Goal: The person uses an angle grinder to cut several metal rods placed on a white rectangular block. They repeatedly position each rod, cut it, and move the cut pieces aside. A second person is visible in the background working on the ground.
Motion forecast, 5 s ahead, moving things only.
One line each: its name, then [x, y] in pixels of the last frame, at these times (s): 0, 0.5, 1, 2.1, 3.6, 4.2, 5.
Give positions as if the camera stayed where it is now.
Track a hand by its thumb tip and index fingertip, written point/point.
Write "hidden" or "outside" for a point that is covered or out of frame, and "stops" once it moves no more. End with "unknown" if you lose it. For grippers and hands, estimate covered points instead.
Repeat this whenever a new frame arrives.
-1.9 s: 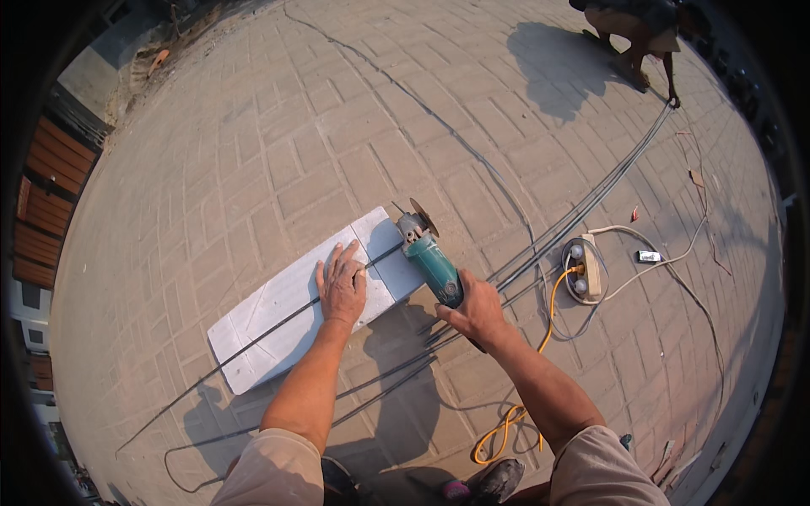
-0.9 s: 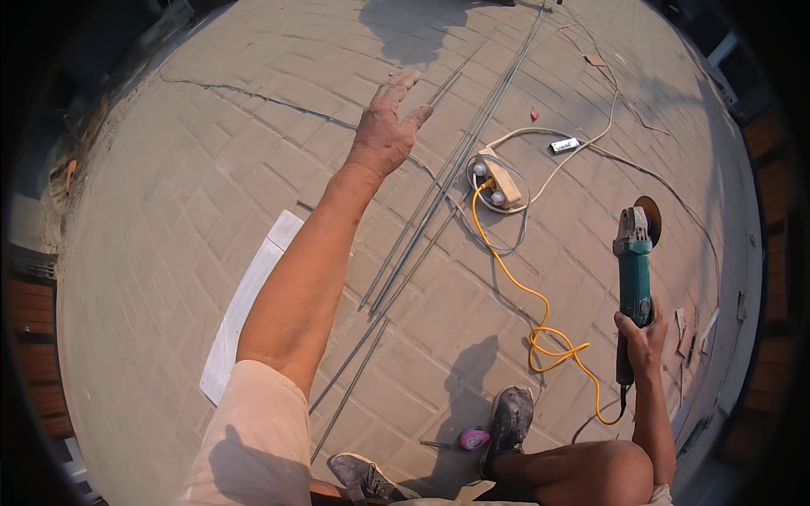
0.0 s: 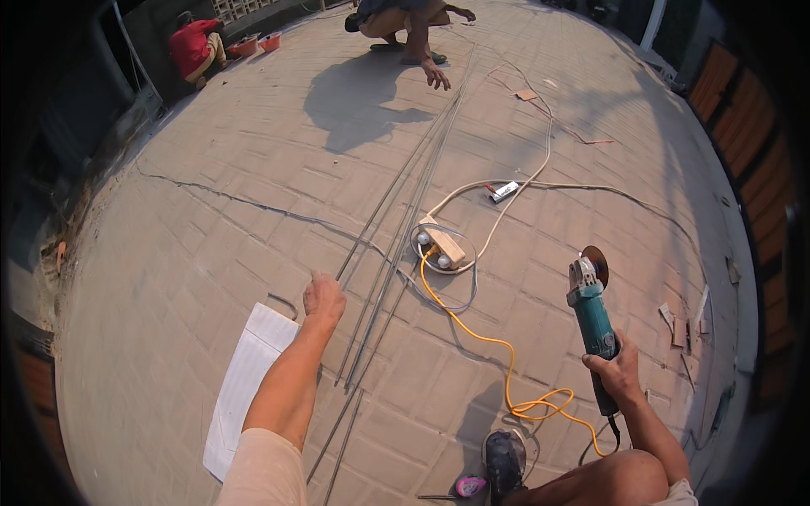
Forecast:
teal angle grinder: [594, 323] [581, 315] [543, 304] [529, 332] [455, 349] [399, 346] [274, 376]
steel rod with hooked end: hidden [334, 350] [334, 350] [334, 350] [304, 381] [260, 375] [237, 375]
left hand: [334, 284]/[328, 279] [299, 311]/[297, 314] [321, 442]/[306, 433] [327, 442]/[309, 433] [315, 385]/[312, 381] [275, 367]/[272, 363] [254, 378]/[249, 378]
right hand: [588, 359]/[600, 345] [579, 354]/[588, 341] [544, 341]/[552, 329] [523, 370]/[536, 355] [469, 384]/[475, 361] [430, 387]/[427, 344] [296, 407]/[300, 375]

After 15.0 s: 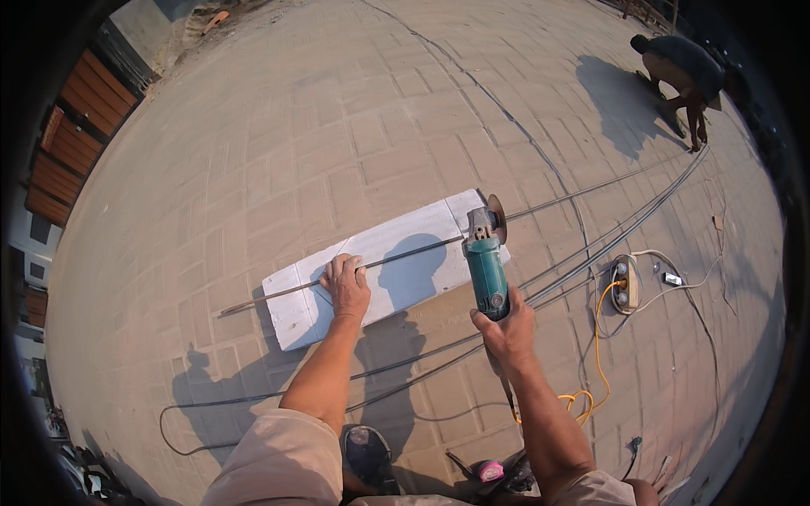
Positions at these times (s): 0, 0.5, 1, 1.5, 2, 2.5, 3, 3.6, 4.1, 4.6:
teal angle grinder: [487, 268] [406, 283] [406, 284] [407, 283] [406, 281] [405, 279] [403, 275] [405, 282] stops
right hand: [474, 314]/[494, 298] [406, 328]/[429, 301] [406, 327]/[431, 296] [407, 327]/[432, 296] [407, 326]/[431, 293] [406, 325]/[430, 292] [405, 320]/[428, 290] [407, 327]/[431, 299] stops

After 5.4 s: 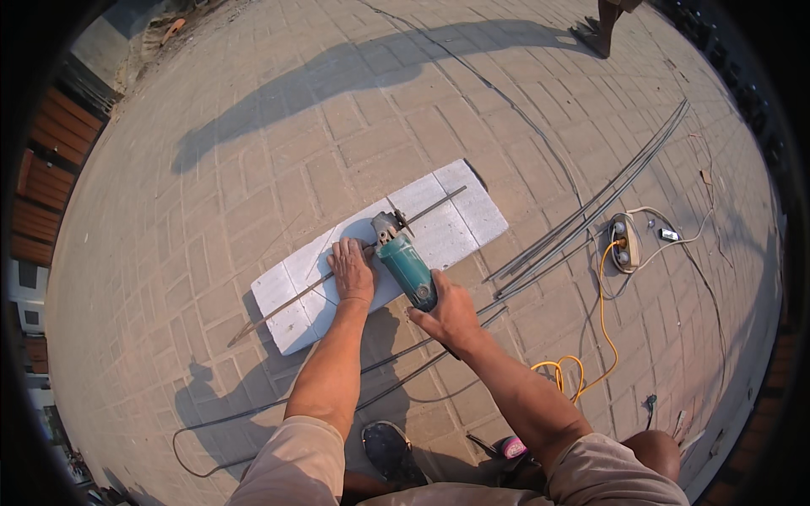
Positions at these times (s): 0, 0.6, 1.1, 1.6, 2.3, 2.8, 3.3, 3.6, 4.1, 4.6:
steel rod with hooked end: [348, 262] [348, 263] [348, 263] [348, 263] [347, 262] [347, 263] [347, 263] [347, 263] [348, 263] [325, 278]

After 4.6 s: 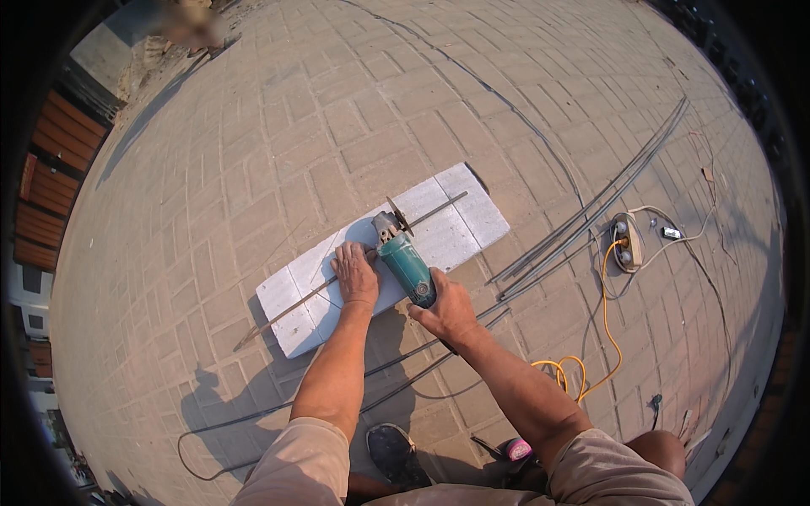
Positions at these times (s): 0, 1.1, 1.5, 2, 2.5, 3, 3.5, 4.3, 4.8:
teal angle grinder: [406, 263] [546, 279] [528, 278] [517, 282] [517, 292] [520, 297] [516, 293] [539, 311] [539, 319]
short steel rod piece: [438, 209] [438, 209] [438, 209] [438, 209] [438, 209] [438, 209] [438, 209] [438, 209] [445, 190]
left hand: [367, 251]/[365, 249] [530, 319]/[523, 305] [538, 298]/[533, 288] [520, 298]/[519, 294] [519, 309]/[519, 307] [523, 307]/[524, 304] [519, 310]/[518, 301] [437, 241]/[433, 247] [426, 198]/[420, 191]
right hand: [415, 310]/[432, 278] [527, 317]/[542, 297] [552, 318]/[540, 312] [533, 338]/[511, 337] [529, 352]/[512, 346] [530, 352]/[510, 346] [526, 346]/[529, 324] [519, 341]/[545, 337] [513, 346]/[545, 342]

